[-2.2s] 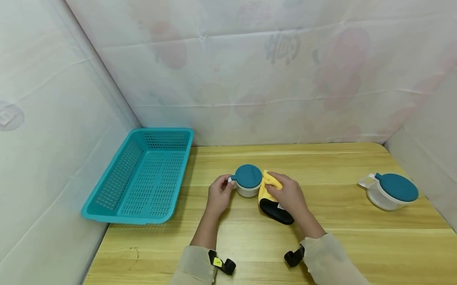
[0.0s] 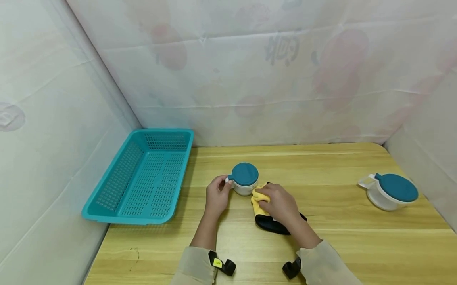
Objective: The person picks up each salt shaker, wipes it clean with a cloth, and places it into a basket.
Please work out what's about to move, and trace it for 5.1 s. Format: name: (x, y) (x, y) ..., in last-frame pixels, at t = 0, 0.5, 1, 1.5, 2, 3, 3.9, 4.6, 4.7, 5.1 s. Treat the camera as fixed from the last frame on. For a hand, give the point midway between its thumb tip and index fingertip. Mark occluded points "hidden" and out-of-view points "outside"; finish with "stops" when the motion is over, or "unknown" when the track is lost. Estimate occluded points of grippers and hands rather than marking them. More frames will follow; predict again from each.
yellow and black cloth: (267, 211) (268, 204) (266, 210) (266, 207) (259, 213) (255, 211) (266, 208) (271, 199) (272, 198) (274, 191)
right hand: (266, 198) (267, 193) (264, 199) (264, 196) (257, 198) (256, 194) (271, 188) (272, 180) (272, 179) (270, 177)

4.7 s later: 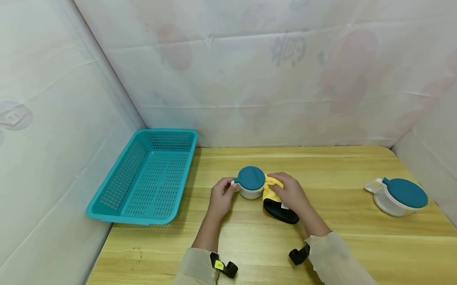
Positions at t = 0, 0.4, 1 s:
yellow and black cloth: (276, 200) (278, 194) (276, 184)
right hand: (276, 181) (274, 178) (268, 173)

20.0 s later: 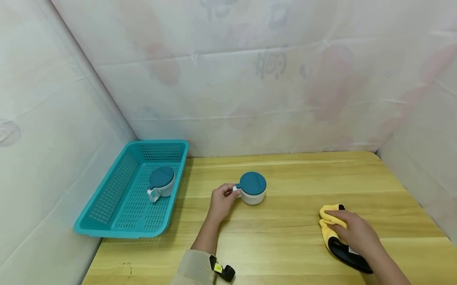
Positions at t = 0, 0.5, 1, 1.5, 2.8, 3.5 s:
yellow and black cloth: (338, 237) (328, 234) (320, 232) (310, 231) (268, 224) (266, 228)
right hand: (335, 222) (325, 220) (317, 218) (309, 217) (267, 213) (265, 214)

